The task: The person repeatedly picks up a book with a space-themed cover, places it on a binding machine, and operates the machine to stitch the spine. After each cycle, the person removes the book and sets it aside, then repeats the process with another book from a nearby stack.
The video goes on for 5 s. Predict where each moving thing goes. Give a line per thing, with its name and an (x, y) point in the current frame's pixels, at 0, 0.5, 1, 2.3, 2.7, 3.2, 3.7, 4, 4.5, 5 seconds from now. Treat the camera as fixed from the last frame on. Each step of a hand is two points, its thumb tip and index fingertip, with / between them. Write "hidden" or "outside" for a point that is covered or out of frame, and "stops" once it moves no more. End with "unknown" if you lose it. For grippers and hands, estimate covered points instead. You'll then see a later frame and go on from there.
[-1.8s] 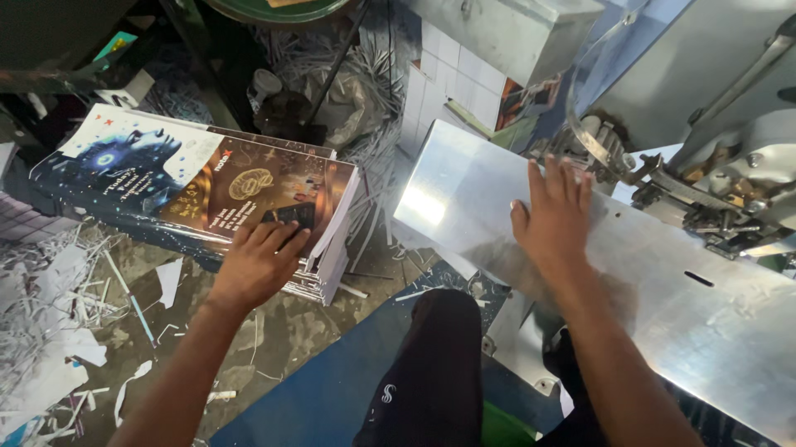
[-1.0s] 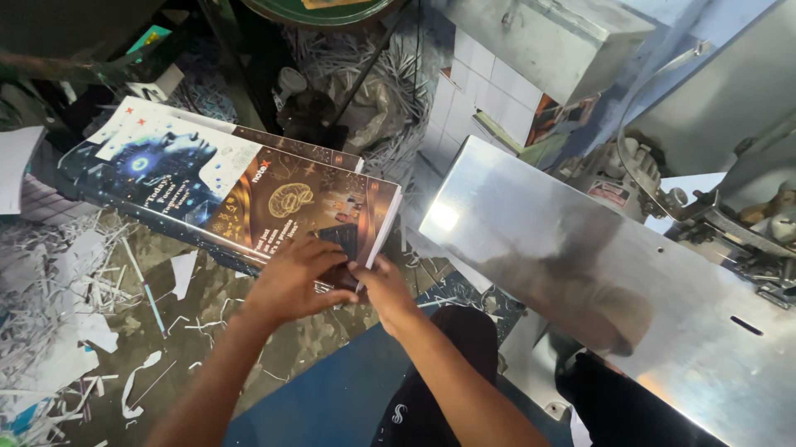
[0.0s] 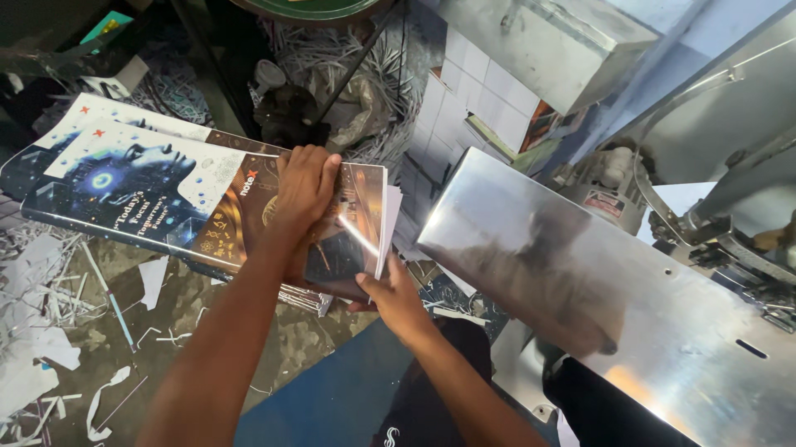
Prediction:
long glossy book with blue space and brown cover: (218, 205) (216, 208) (235, 241) (334, 270) (338, 259) (378, 217) (394, 201) (376, 178) (361, 123) (427, 167)
left hand: (334, 159)/(332, 164) (314, 153)/(315, 159) (357, 177)/(344, 190) (227, 169)/(211, 174) (136, 169)/(159, 164) (180, 107)/(180, 83) (193, 25)/outside outside outside (305, 9)/outside
right hand: (361, 276)/(370, 249) (353, 272)/(352, 260) (377, 323)/(369, 328) (495, 374)/(493, 352) (524, 359)/(510, 360) (610, 326)/(573, 301) (627, 357)/(608, 353) (612, 358)/(605, 368) (576, 293)/(556, 293) (625, 266)/(598, 259)

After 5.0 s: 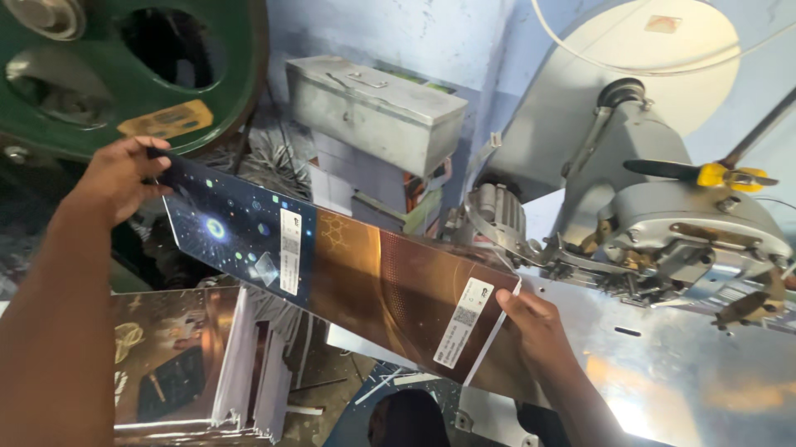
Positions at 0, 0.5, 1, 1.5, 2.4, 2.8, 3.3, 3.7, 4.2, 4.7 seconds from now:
long glossy book with blue space and brown cover: (313, 263) (352, 270) (385, 279) (430, 294) (466, 313) (467, 318) (469, 315) (470, 313) (480, 316) (501, 323)
left hand: (163, 162)/(166, 148) (230, 173)/(233, 164) (269, 189)/(274, 181) (300, 206)/(304, 197) (328, 226)/(332, 209) (329, 227)/(336, 217) (332, 228)/(339, 217) (332, 229)/(339, 216) (338, 231)/(343, 213) (363, 229)/(363, 209)
right hand: (504, 295)/(488, 294) (525, 288)/(524, 297) (564, 293)/(566, 308) (622, 303)/(622, 323) (660, 318)/(679, 289) (663, 323)/(676, 289) (667, 320)/(675, 286) (671, 321)/(680, 289) (678, 324)/(686, 290) (710, 336)/(723, 303)

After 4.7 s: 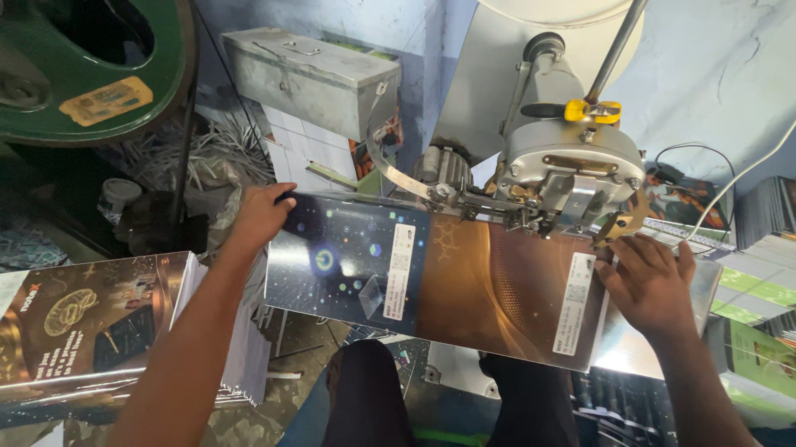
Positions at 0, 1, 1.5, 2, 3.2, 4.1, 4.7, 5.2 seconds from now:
long glossy book with blue space and brown cover: (423, 276) (441, 280) (447, 281) (453, 284) (508, 291) (555, 301) (567, 301) (582, 303)
left hand: (294, 198)/(294, 179) (312, 209)/(303, 190) (314, 209)/(305, 190) (320, 211)/(311, 192) (366, 218)/(349, 194) (404, 251)/(406, 229) (413, 251)/(415, 230) (424, 253)/(427, 231)
right hand: (602, 272)/(615, 243) (623, 277)/(631, 245) (631, 278)/(639, 250) (615, 268)/(626, 250) (592, 271)/(613, 249) (569, 276)/(578, 235) (572, 278)/(584, 238) (576, 272)/(595, 239)

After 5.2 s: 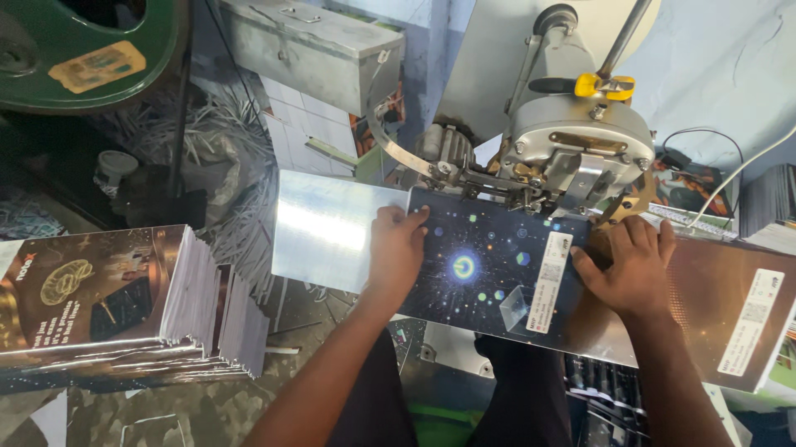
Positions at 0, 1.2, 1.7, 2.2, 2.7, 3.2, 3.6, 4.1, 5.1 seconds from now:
long glossy book with blue space and brown cover: (580, 286) (621, 293) (622, 294) (667, 298) (689, 302) (693, 303) stops
left hand: (422, 232)/(426, 210) (464, 237)/(469, 215) (465, 238)/(470, 217) (495, 246)/(503, 226) (515, 252)/(520, 227) (520, 254)/(527, 228) stops
right hand: (575, 255)/(597, 222) (574, 251)/(588, 218) (574, 253)/(589, 219) (553, 249)/(569, 216) (556, 246)/(570, 211) (560, 247)/(576, 214) (563, 248)/(580, 216) (565, 249)/(578, 216) (649, 285)/(625, 217)

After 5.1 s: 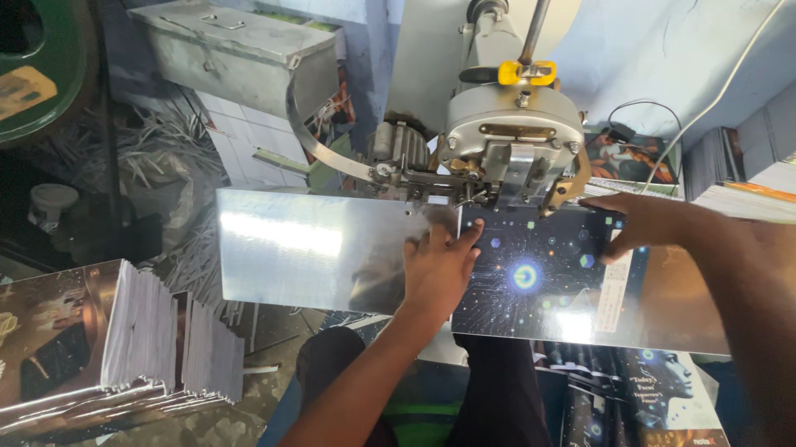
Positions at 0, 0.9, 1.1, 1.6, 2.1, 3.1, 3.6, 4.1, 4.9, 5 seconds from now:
long glossy book with blue space and brown cover: (647, 281) (660, 282) (675, 284) (774, 367) outside outside (707, 427) (753, 438) outside outside
right hand: (604, 265)/(576, 200) (668, 265)/(658, 214) (693, 268)/(689, 233) (791, 363)/outside outside outside (651, 441)/(658, 415) (691, 390)/(707, 366) (656, 266)/(678, 235) (626, 260)/(646, 224)

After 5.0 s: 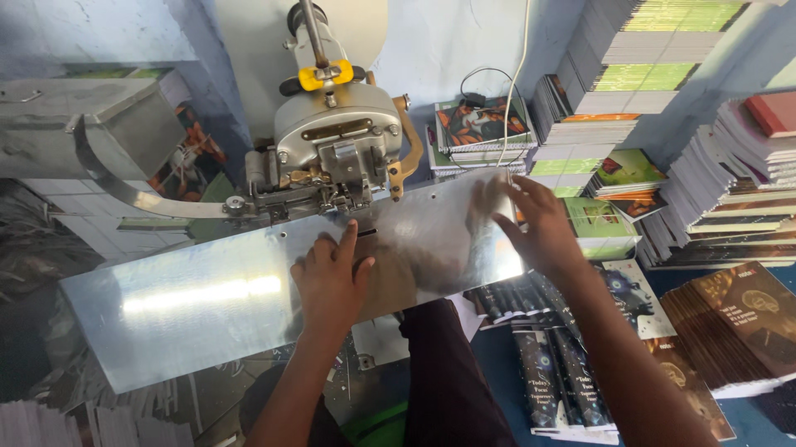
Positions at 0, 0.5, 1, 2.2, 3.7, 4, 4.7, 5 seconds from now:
left hand: (369, 263)/(352, 225) (359, 273)/(347, 235) (246, 280)/(242, 277) (167, 319)/(145, 295) outside outside outside outside
right hand: (496, 222)/(501, 185) (437, 221)/(447, 183) (425, 236)/(428, 202) (210, 283)/(181, 242) (198, 286)/(187, 249) (196, 285)/(188, 250) outside/(80, 437) outside

